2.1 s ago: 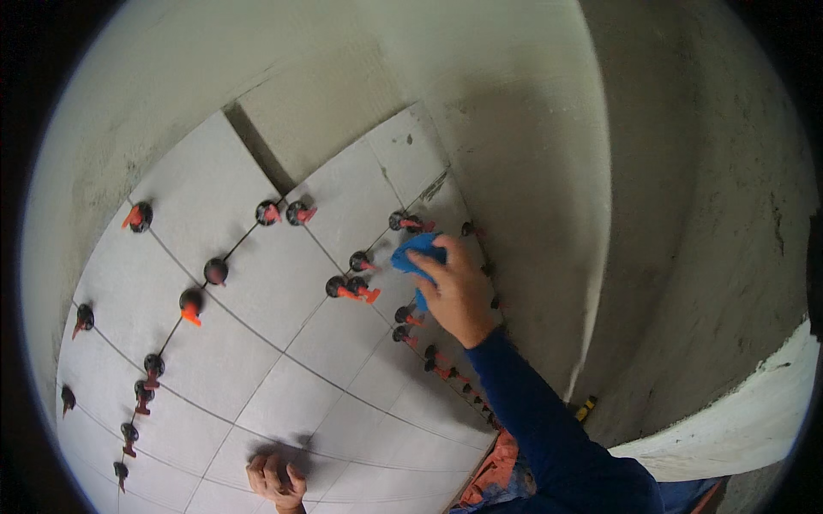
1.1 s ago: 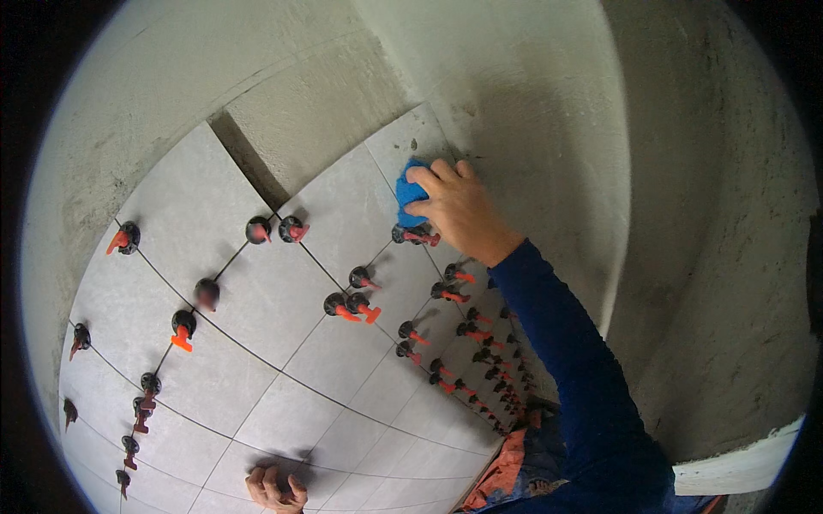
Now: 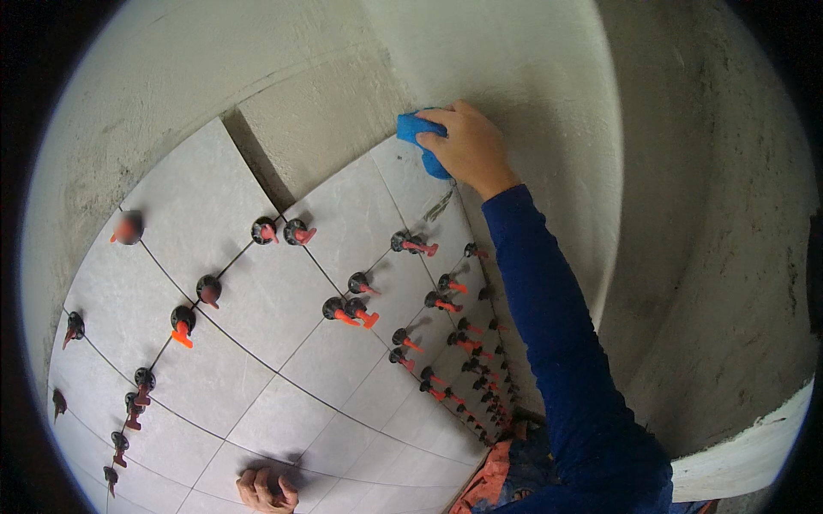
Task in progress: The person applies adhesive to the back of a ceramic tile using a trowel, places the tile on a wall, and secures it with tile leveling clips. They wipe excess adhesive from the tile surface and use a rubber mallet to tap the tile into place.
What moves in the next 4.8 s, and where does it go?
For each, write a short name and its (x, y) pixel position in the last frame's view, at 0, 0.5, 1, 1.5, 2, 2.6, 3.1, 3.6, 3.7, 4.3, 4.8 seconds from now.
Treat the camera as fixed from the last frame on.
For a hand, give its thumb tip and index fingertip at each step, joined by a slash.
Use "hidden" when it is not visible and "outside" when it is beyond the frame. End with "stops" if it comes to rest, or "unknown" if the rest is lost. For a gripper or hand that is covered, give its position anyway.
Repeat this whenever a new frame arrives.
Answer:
blue sponge: (423, 139) (407, 131) (443, 114) (462, 190) (454, 187) (456, 205) (479, 217) (447, 215) (447, 217) (483, 201) (453, 199)
right hand: (426, 135)/(429, 118) (392, 120)/(399, 112) (440, 106)/(449, 86) (454, 177)/(461, 164) (449, 182)/(452, 164) (455, 191)/(464, 185) (480, 205)/(481, 193) (454, 224)/(457, 191) (449, 221)/(454, 192) (478, 208)/(493, 188) (456, 203)/(456, 176)

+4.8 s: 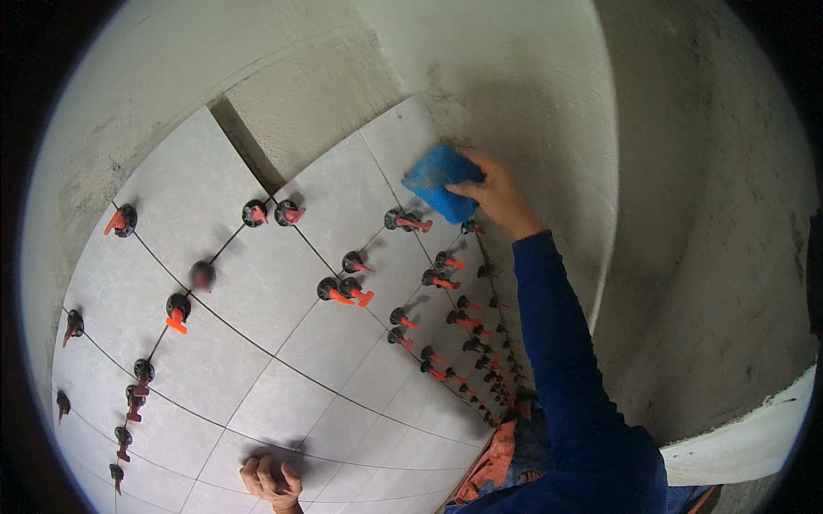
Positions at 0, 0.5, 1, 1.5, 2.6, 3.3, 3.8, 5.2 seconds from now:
blue sponge: (442, 181) (451, 166) (453, 189) (447, 411) hidden outside outside hidden
left hand: (282, 463)/(267, 459) (283, 463)/(268, 458) (284, 464)/(270, 458) (365, 510)/(354, 502) outside outside outside (547, 512)/outside
right hand: (445, 185)/(445, 158) (449, 177)/(443, 147) (463, 188)/(467, 160) (436, 439)/(437, 394) (507, 489)/(514, 481) outside/(635, 506) outside/(610, 513) (560, 504)/(561, 501)

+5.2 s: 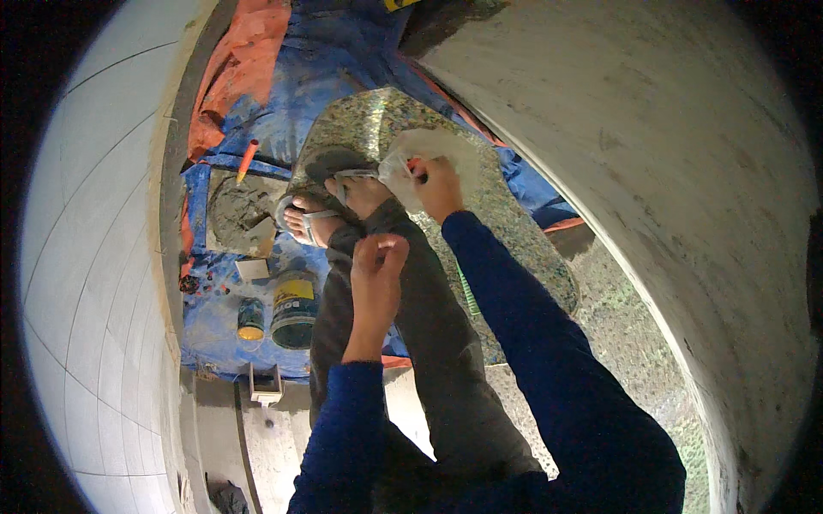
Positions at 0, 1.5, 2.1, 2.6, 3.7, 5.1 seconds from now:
handful of black and orange tile leveling clips: (415, 167) (395, 188) (400, 190) (437, 201) (386, 438) hidden
left hand: (399, 244)/(398, 243) (398, 199)/(390, 187) (393, 202)/(388, 188) (412, 205)/(404, 190) (334, 442)/(368, 370) unknown
right hand: (411, 181)/(413, 173) (392, 198)/(398, 189) (406, 196)/(412, 186) (430, 200)/(424, 191) (388, 463)/(363, 427) unknown

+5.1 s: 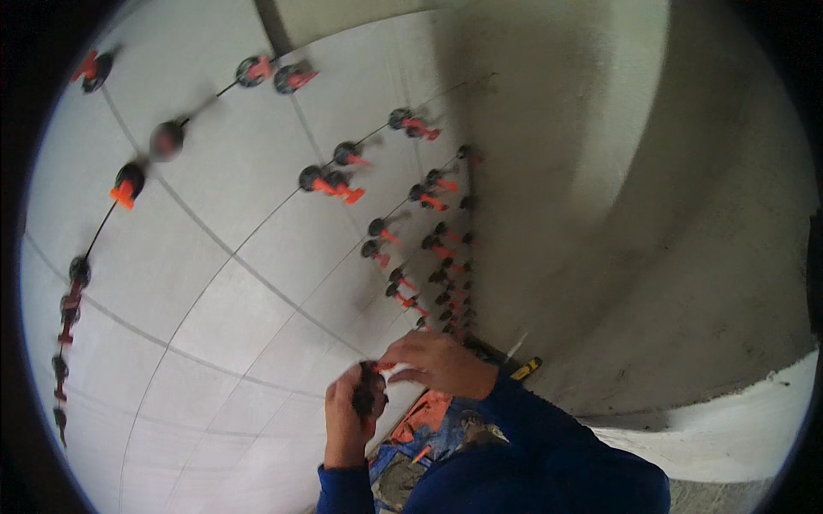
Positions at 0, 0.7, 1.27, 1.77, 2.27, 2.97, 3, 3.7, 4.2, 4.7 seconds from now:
handful of black and orange tile leveling clips: (368, 389) (374, 316) hidden hidden hidden hidden hidden hidden (480, 150) (484, 121)
black and orange tile leveling clip: hidden (418, 280) (480, 91) (470, 98) (470, 95) (469, 95) (468, 95) (461, 89) (465, 90) (469, 92)
left hand: (356, 368)/(378, 365) (415, 301)/(406, 260) (389, 11)/(377, 3) (388, 13)/(380, 5) (406, 16)/(397, 3) (398, 19)/(392, 8) (398, 19)/(393, 8) (480, 28)/(457, 35) (464, 113)/(476, 123) (459, 94)/(473, 95)
right hand: (391, 381)/(387, 361) (437, 271)/(425, 264) (485, 95)/(486, 91) (474, 105)/(477, 100) (475, 102)/(475, 97) (472, 100)/(473, 96) (472, 100)/(473, 96) (466, 90)/(471, 99) (474, 95)/(483, 99) (487, 98)/(488, 95)

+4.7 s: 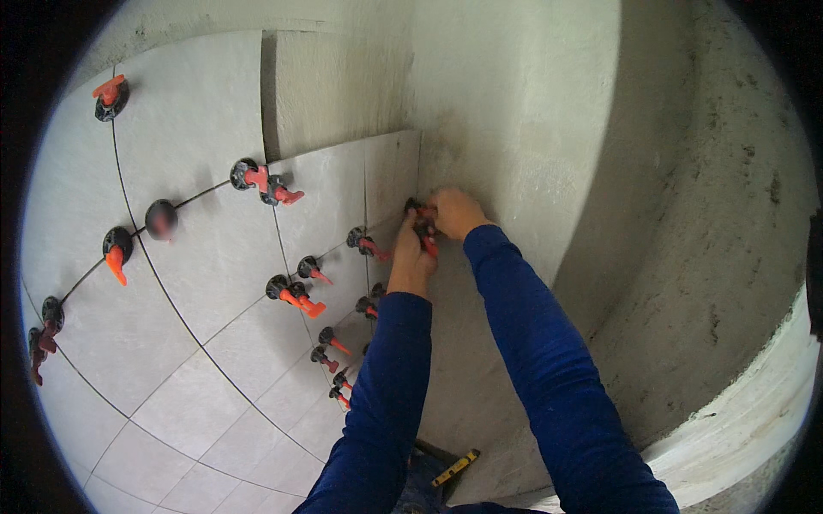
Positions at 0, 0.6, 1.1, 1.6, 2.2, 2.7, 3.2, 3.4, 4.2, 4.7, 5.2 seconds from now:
handful of black and orange tile leveling clips: (427, 236) (432, 237) (424, 287) (396, 351) (353, 379) hidden hidden hidden hidden hidden hidden
black and orange tile leveling clip: hidden hidden hidden (413, 342) (395, 357) (405, 228) (391, 229) (389, 232) (381, 227) stops
left hand: (407, 210)/(419, 211) (415, 213)/(422, 214) (393, 259)/(417, 260) (399, 329)/(401, 341) (394, 380)/(390, 338) (366, 146)/(356, 124) (349, 141)/(343, 125) (354, 138)/(345, 121) (353, 132)/(347, 123) (353, 131)/(349, 123) (372, 209)/(371, 200)
right hand: (432, 215)/(432, 211) (430, 213)/(431, 211) (433, 278)/(448, 277) (427, 349)/(428, 336) (417, 356)/(409, 342) (407, 237)/(410, 227) (392, 241)/(395, 229) (391, 243)/(394, 231) (384, 235)/(387, 228) (386, 226)/(391, 234) (386, 228)/(390, 232)

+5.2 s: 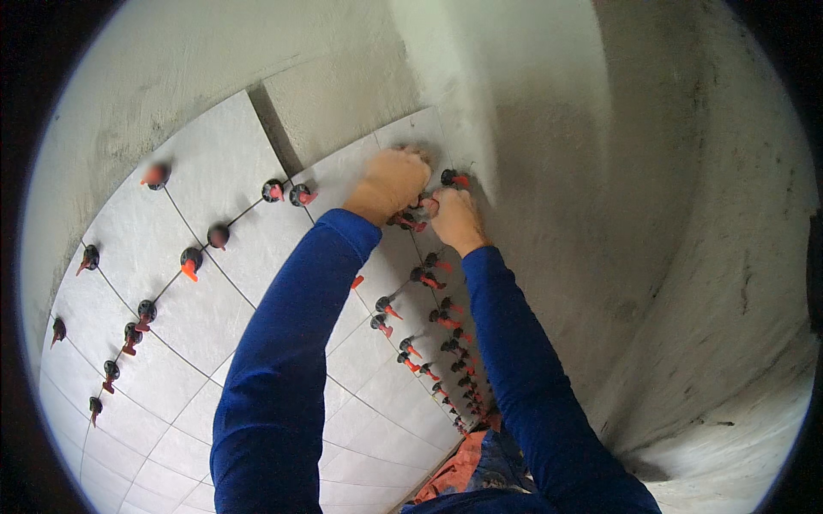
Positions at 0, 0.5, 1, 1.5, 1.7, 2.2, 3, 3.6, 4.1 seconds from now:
left hand: (410, 188)/(408, 180) (419, 189)/(416, 182) (421, 207)/(416, 194) (427, 167)/(424, 157) (439, 160)/(423, 157) (431, 214)/(454, 218) (435, 208)/(450, 202) (439, 206)/(449, 201) (441, 226)/(456, 219)

